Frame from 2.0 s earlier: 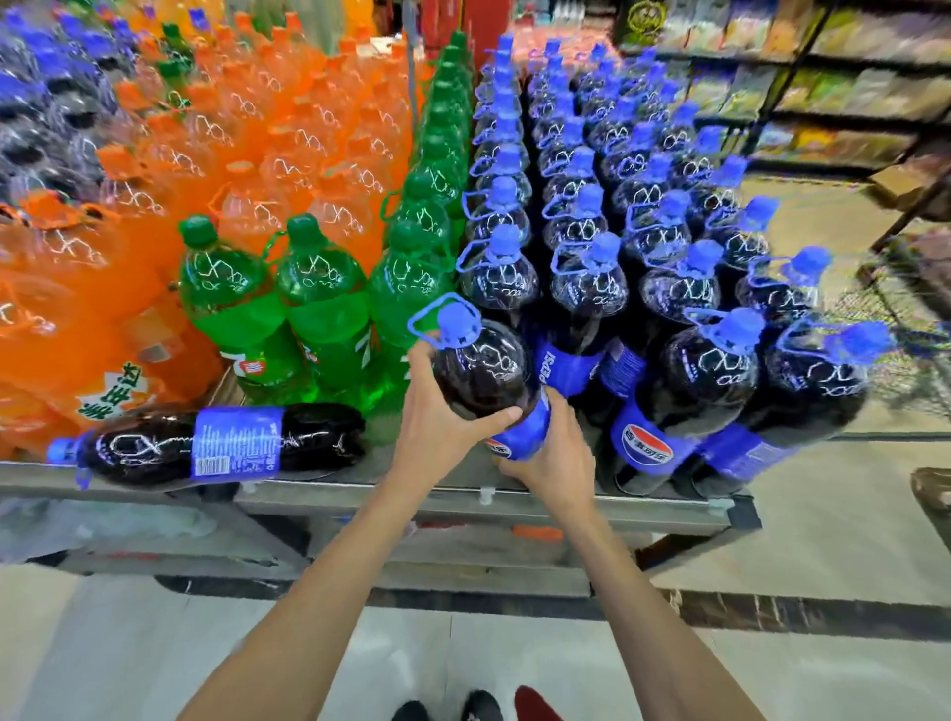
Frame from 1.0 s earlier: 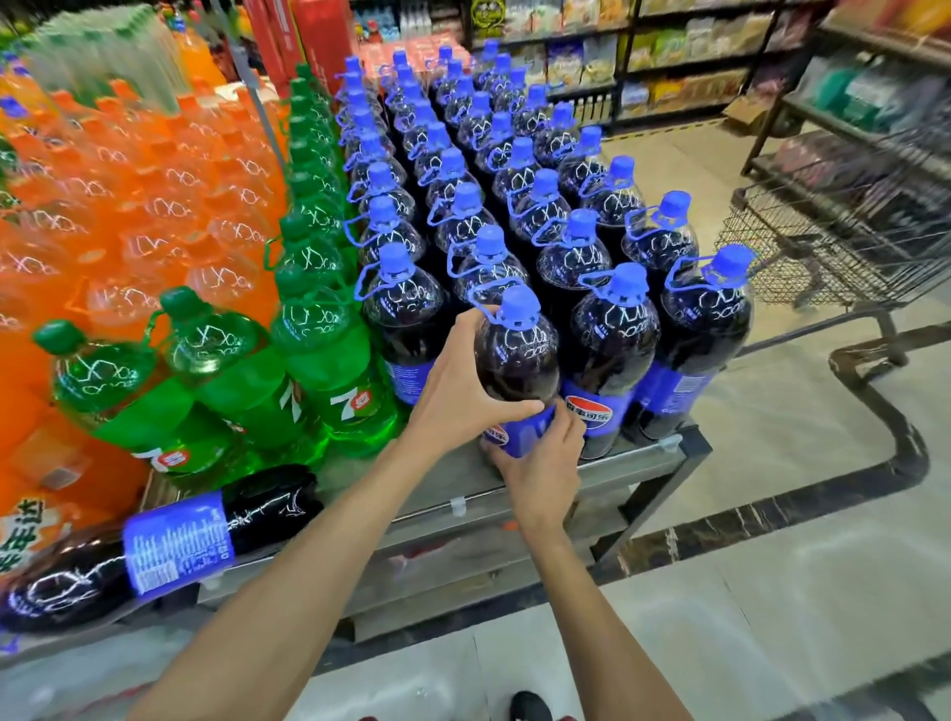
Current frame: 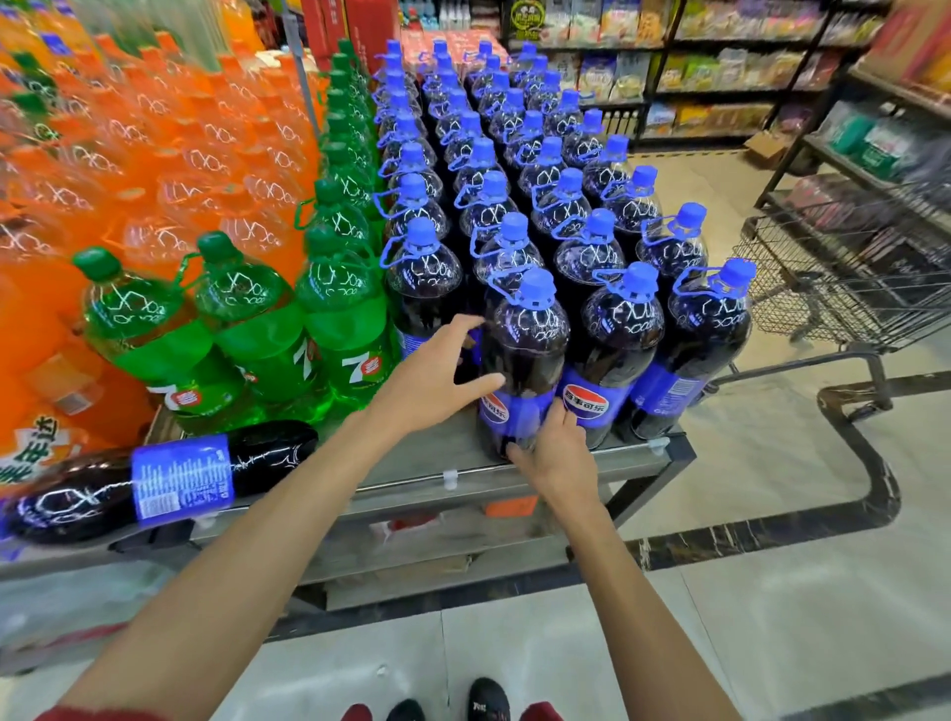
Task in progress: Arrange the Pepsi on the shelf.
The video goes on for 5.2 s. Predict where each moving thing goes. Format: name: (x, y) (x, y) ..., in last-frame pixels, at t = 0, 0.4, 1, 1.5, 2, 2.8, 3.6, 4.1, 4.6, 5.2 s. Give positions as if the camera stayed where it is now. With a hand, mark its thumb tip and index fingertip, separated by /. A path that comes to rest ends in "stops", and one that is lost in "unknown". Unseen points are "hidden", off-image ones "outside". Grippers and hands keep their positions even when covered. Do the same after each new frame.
large Pepsi bottle with blue cap: (163, 482) (163, 482) (184, 480) (179, 479) (175, 482) (211, 439) (392, 373) (428, 371) (436, 367) (436, 375)
left hand: (499, 382)/(483, 325) (385, 433)/(371, 391) (157, 494)/(120, 461) (102, 527)/(39, 533) (128, 487)/(41, 515) (205, 444)/(103, 433) (403, 403)/(348, 310) (441, 404)/(403, 311) (451, 398)/(415, 303) (451, 399)/(401, 303)
right hand: (508, 448)/(553, 405) (473, 461)/(492, 424) (256, 473)/(270, 421) (209, 494)/(195, 427) (233, 509)/(206, 435) (272, 497)/(275, 401) (368, 441)/(432, 387) (399, 433)/(473, 389) (407, 432)/(478, 397) (442, 448)/(475, 405)

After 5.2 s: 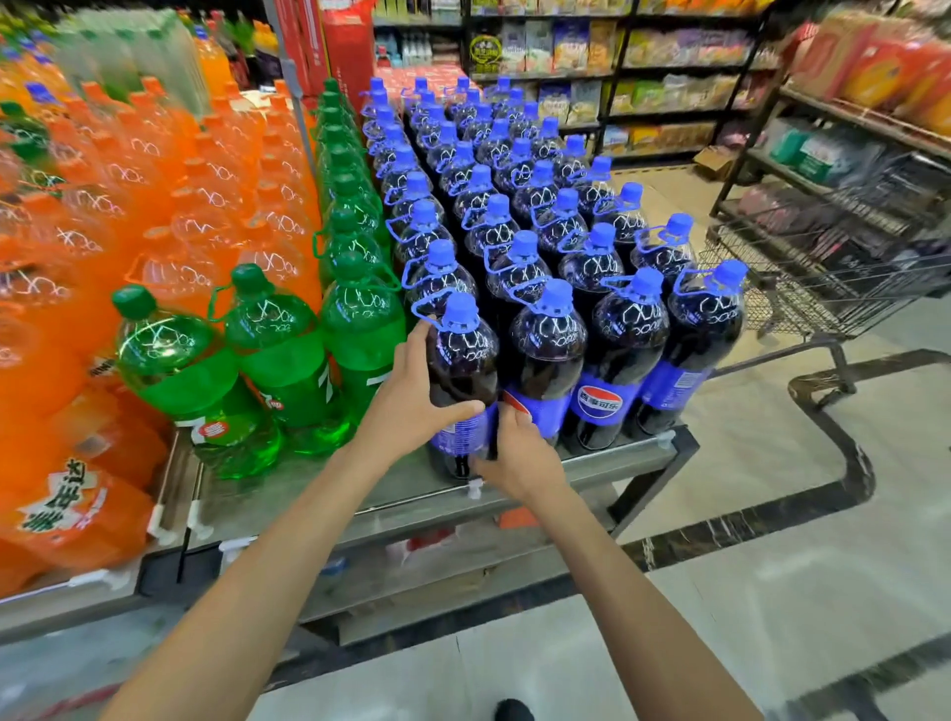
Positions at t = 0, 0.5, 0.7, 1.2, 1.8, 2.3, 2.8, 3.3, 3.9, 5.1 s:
large Pepsi bottle with blue cap: (425, 244) (425, 244) (425, 244) (425, 244) (425, 244) (425, 244) (425, 244) (425, 244) (432, 247) (421, 264)
left hand: (484, 406)/(428, 320) (459, 374)/(434, 329) (472, 333)/(437, 294) (496, 323)/(440, 274) (498, 387)/(423, 325) (498, 396)/(439, 324) (497, 397)/(435, 328) (450, 299)/(418, 256) (442, 228)/(415, 201) (435, 268)/(413, 239)
right hand: (472, 457)/(497, 413) (516, 426)/(518, 374) (545, 367)/(545, 317) (554, 309)/(567, 257) (539, 379)/(565, 316) (538, 385)/(568, 321) (538, 387)/(568, 321) (560, 306)/(568, 258) (536, 213)/(536, 196) (502, 257)/(520, 221)

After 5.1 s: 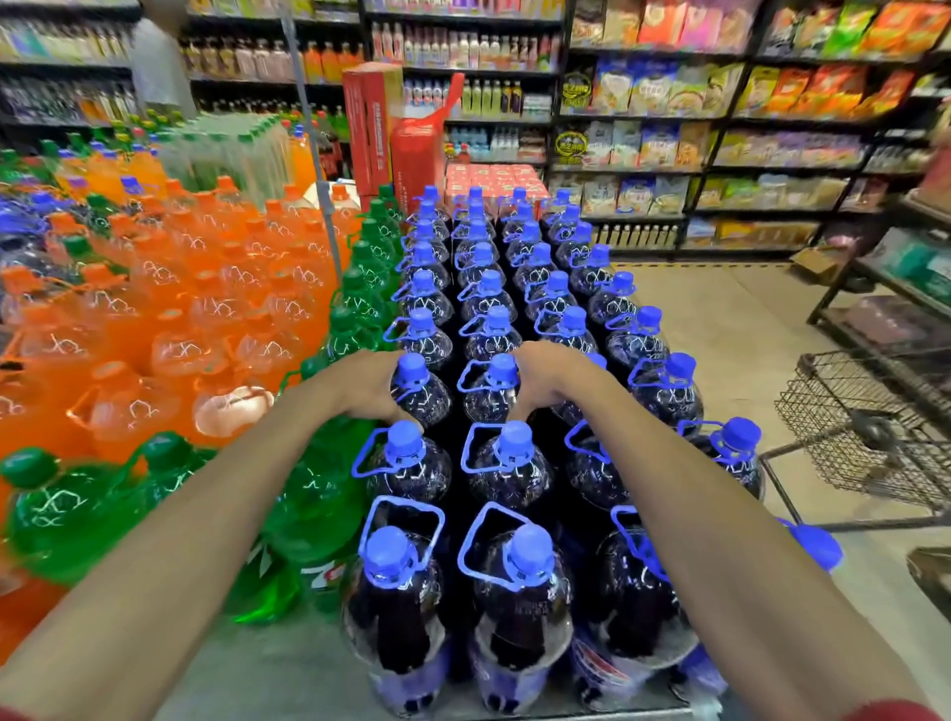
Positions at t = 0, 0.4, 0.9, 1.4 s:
left hand: (419, 429)/(405, 385) (429, 427)/(401, 385) (417, 425)/(411, 368) (419, 404)/(406, 358)
right hand: (502, 425)/(532, 384) (498, 420)/(535, 382) (504, 424)/(529, 385) (524, 422)/(531, 381)

